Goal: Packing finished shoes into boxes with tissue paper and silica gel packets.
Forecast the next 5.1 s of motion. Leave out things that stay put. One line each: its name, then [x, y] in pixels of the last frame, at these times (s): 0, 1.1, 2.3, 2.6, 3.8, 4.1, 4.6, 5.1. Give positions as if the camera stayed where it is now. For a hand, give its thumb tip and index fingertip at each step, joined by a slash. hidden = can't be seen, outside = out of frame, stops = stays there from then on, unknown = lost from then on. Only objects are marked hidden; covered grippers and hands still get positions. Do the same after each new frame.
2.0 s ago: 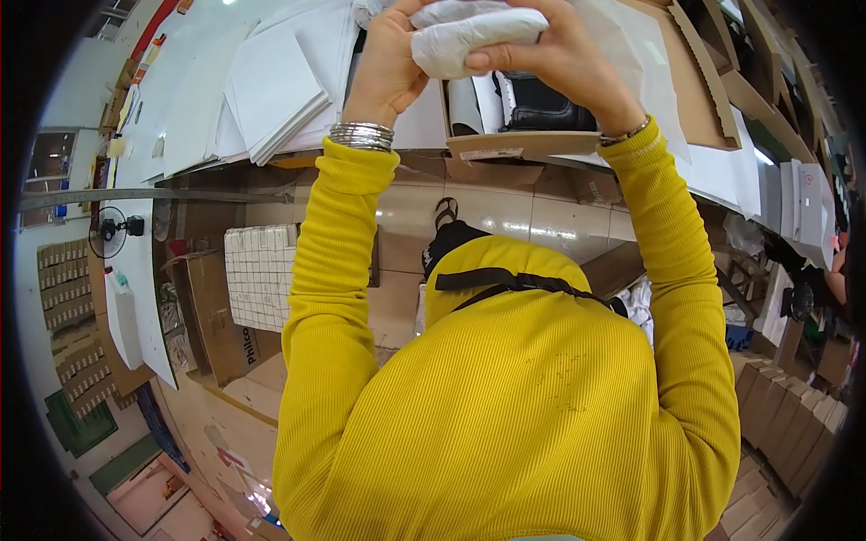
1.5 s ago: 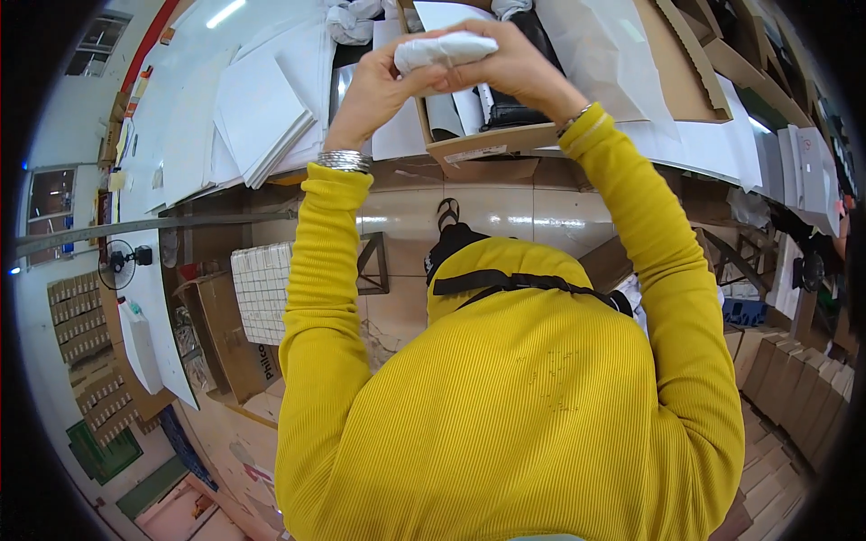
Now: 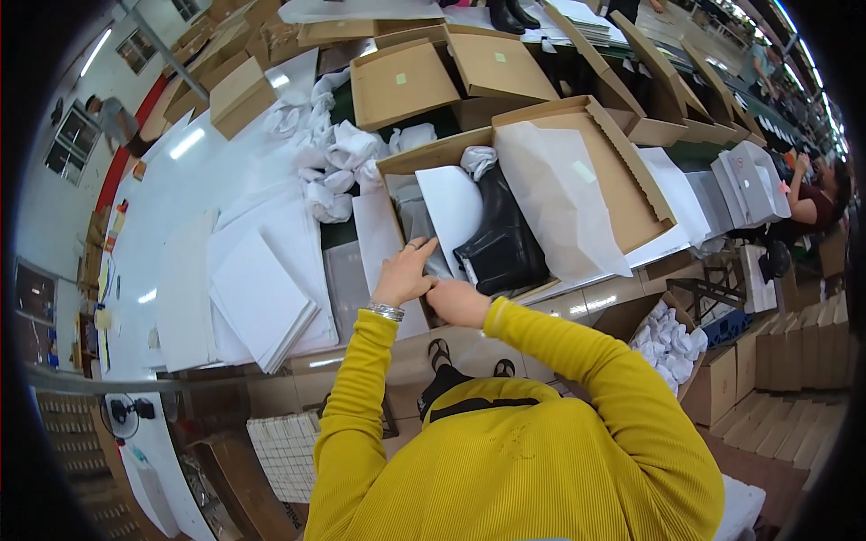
brown cardboard shoebox: [507, 203] [507, 203] [521, 200] [531, 199] [514, 181] [446, 198] [457, 222] [416, 210]
white tissue paper sheet: [562, 200] [543, 191] [470, 242] [470, 242] [470, 242] [470, 242] hidden hidden
left hand: [437, 275]/[435, 237] [442, 169]/[429, 135] [592, 115]/[611, 114] [601, 113]/[609, 116] [561, 59]/[566, 56] [429, 102]/[444, 90] [407, 241]/[407, 233] [359, 264]/[360, 241]
right hand: [441, 307]/[442, 302] [594, 234]/[577, 233] [652, 196]/[656, 199] [661, 193]/[663, 195] [645, 161]/[647, 147] [461, 279]/[460, 205] [489, 229]/[489, 202] [538, 179]/[500, 161]

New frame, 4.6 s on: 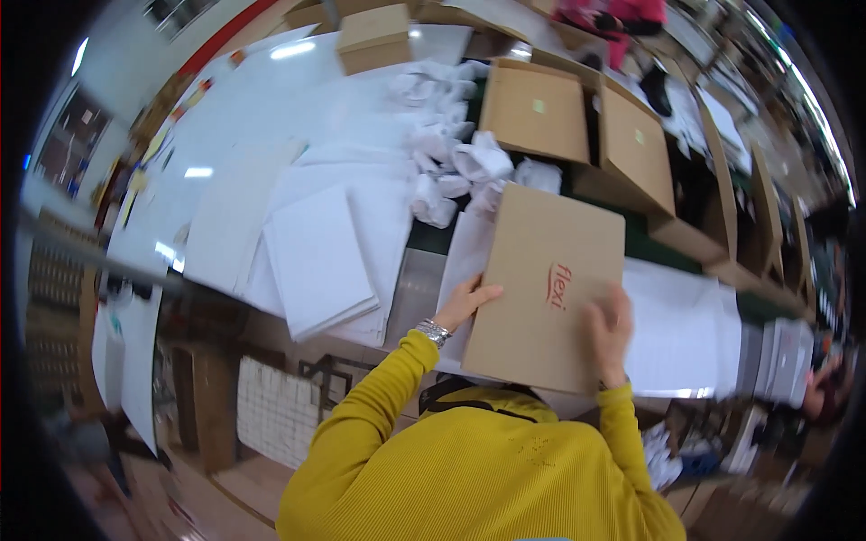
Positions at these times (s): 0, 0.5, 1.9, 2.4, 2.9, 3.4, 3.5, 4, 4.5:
brown cardboard shoebox: [548, 288] [516, 260] [288, 59] stops
brown cardboard shoebox: [636, 156] [636, 156] [636, 156] [707, 182] [712, 307] [710, 331] [714, 343] [598, 303] [609, 296]
black ankle boot: hidden hidden hidden [715, 202] hidden hidden hidden hidden [580, 334]
black ankle boot: hidden hidden hidden [704, 175] hidden hidden hidden hidden [617, 319]
left hand: [498, 286]/[497, 273] [452, 298]/[458, 268] [580, 213]/[584, 211] [612, 216]/[609, 210] [654, 220]/[645, 193] [666, 262]/[668, 245] [664, 285]/[663, 260] [523, 362]/[522, 319] [437, 328]/[434, 308]
right hand: [578, 317]/[590, 292] [652, 312]/[623, 265] [662, 233]/[673, 226] [700, 232]/[704, 234] [718, 396]/[723, 393] [645, 366]/[686, 382] [639, 374]/[686, 390] [584, 407]/[618, 384] [503, 377]/[515, 393]

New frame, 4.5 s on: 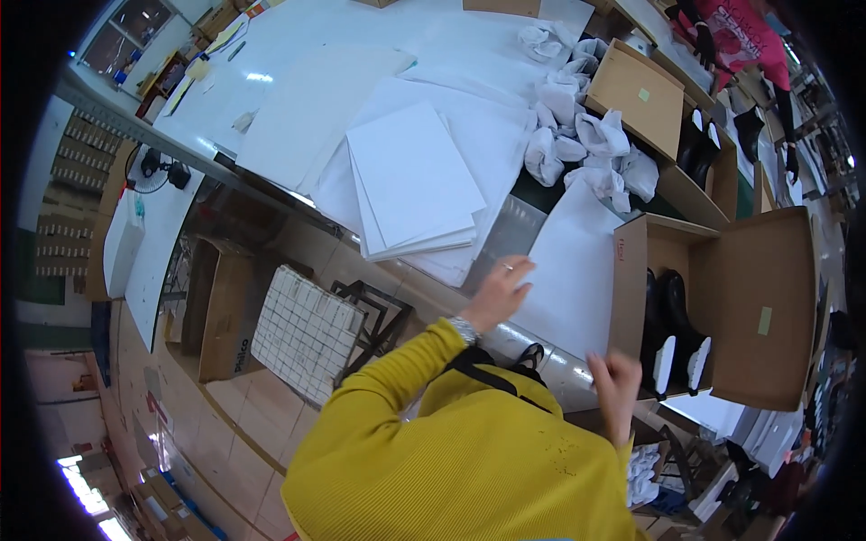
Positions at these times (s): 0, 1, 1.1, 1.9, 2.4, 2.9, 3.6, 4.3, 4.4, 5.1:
brown cardboard shoebox: [704, 308] [698, 310] [701, 310] [730, 324] [712, 354] [740, 367] [724, 345] [731, 355] [731, 355] [677, 335]
black ankle boot: [655, 331] [655, 331] [655, 331] [655, 331] [655, 331] [655, 331] [655, 331] [680, 360] [705, 364] [762, 406]
black ankle boot: [683, 329] [683, 329] [683, 329] [683, 329] [683, 329] [683, 329] [683, 329] [702, 352] [727, 353] [780, 410]
long white tissue paper sheet: [575, 277] [578, 285] [578, 280] [606, 289] [606, 296] [576, 262] [491, 249] [600, 289] [591, 276] [540, 201]
left hand: [528, 287]/[532, 265] [562, 256]/[554, 252] [561, 258]/[553, 254] [591, 297]/[591, 290] [585, 281]/[576, 275] [414, 172]/[409, 154] [334, 180]/[333, 175] [632, 346]/[658, 345] [625, 346]/[646, 351] [535, 268]/[543, 268]
right hand: [588, 355]/[593, 374] [690, 386]/[684, 383] [688, 386]/[682, 384] [683, 417]/[687, 404] [674, 423]/[672, 424] [686, 428]/[691, 422] [659, 401]/[701, 378] [688, 374]/[701, 365] [712, 379]/[722, 374] [760, 414]/[771, 413]

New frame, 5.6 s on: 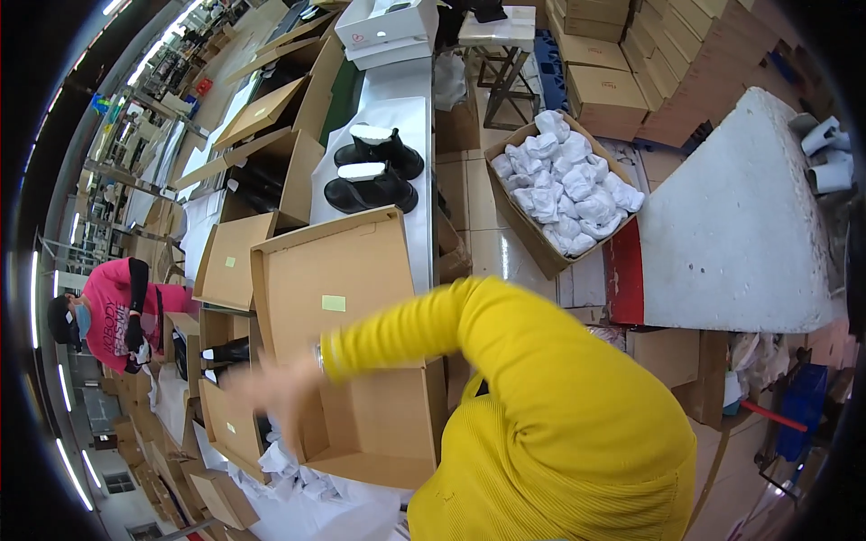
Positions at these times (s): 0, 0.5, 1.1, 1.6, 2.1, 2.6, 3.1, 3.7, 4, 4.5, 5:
long white tissue paper sheet: [266, 528] [154, 515] [219, 270] [358, 363] [380, 397] [327, 385] [389, 355] [410, 361] [396, 355] [384, 325] [399, 329]
left hand: [302, 484]/[295, 473] [229, 419]/[221, 407] outside outside outside outside outside outside outside outside [379, 521]/[388, 527]
right hand: [301, 446]/[234, 407] outside/[328, 517] [216, 35]/outside [367, 322]/[352, 323] [297, 324]/[289, 307] [233, 204]/[240, 200] [340, 119]/[336, 108] [313, 261]/[274, 257] [320, 252]/[303, 241] [293, 263]/[275, 262] [324, 325]/[292, 313]

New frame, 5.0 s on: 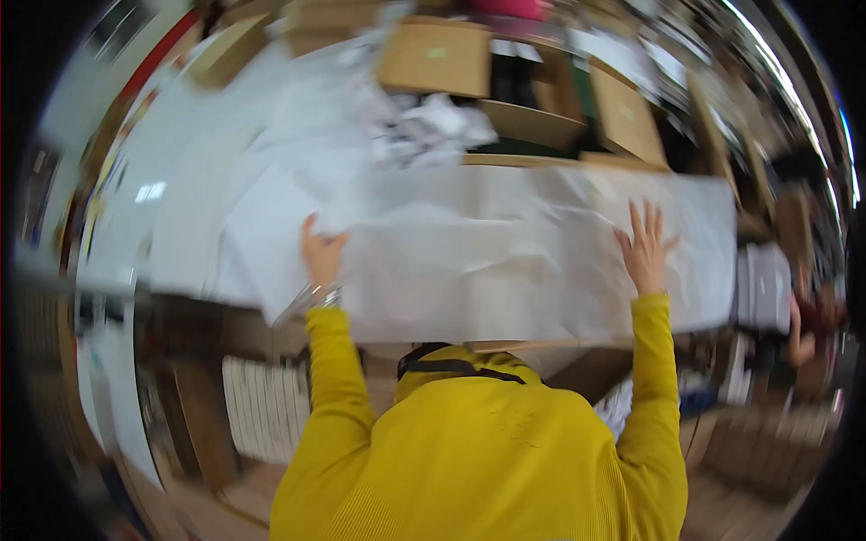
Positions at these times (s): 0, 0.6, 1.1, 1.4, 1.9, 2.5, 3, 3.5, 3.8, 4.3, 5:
black ankle boot: hidden hidden [694, 303] [703, 313] [727, 404] [567, 227] [524, 239] [546, 250] [542, 236] [494, 243] hidden
long white tissue paper sheet: [521, 254] [535, 242] [516, 221] [515, 221] [535, 248] [503, 244] [503, 244] [503, 244] [503, 244] [508, 226] [574, 237]
left hand: [343, 234]/[331, 244] [476, 193]/[473, 164] [448, 180]/[444, 167] [440, 179]/[432, 172] [491, 150]/[488, 135] [554, 277]/[540, 226] [362, 230]/[327, 211] [397, 227]/[374, 205] [367, 213]/[358, 190] [351, 219]/[348, 142] [542, 267]/[541, 215]
right hand: [623, 233]/[639, 206] [643, 299]/[660, 298] [680, 291]/[693, 306] [686, 292]/[692, 300] [742, 408]/[757, 404] [621, 248]/[589, 214] [521, 224]/[526, 226] [530, 217]/[542, 224] [534, 207]/[539, 211] [483, 217]/[487, 224] [525, 245]/[526, 235]

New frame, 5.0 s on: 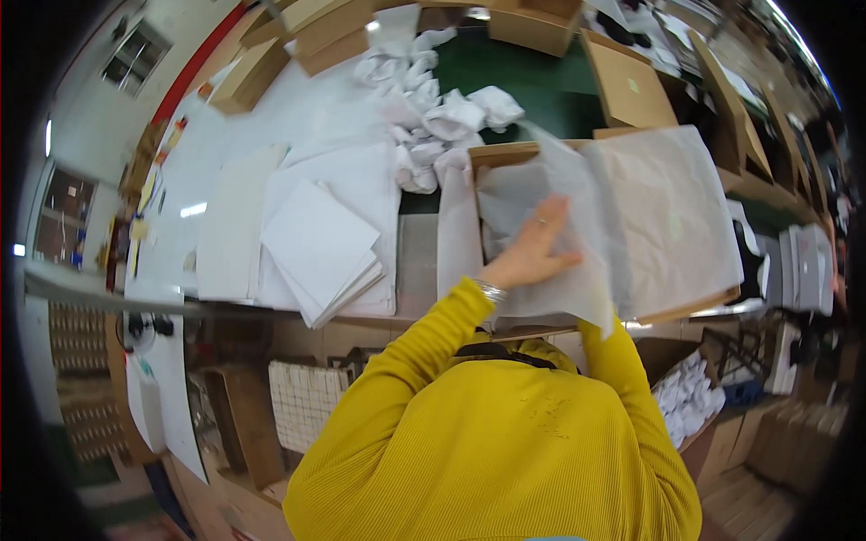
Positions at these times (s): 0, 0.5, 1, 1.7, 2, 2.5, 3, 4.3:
black ankle boot: [748, 264] [748, 264] [748, 264] [748, 264] [748, 264] [748, 264] [748, 264] [792, 247]
long white tissue paper sheet: [609, 223] [616, 235] [635, 230] stops
white cardboard divider sheet: [319, 243] [319, 243] [320, 242] [536, 194] [581, 212] [571, 219] [546, 231] [552, 233]
left hand: [565, 259]/[561, 205] [407, 217]/[397, 209] [327, 280]/[300, 285] [532, 238]/[525, 251] [571, 240]/[564, 249] [506, 255]/[505, 219] [503, 253]/[498, 218] [509, 317]/[532, 277]
right hand: [551, 237]/[553, 226] [565, 291]/[566, 270] [375, 229]/[388, 226] [575, 255]/[589, 249] [568, 263]/[562, 259] [635, 282]/[632, 274] [714, 287]/[728, 285] [797, 303]/[800, 295]

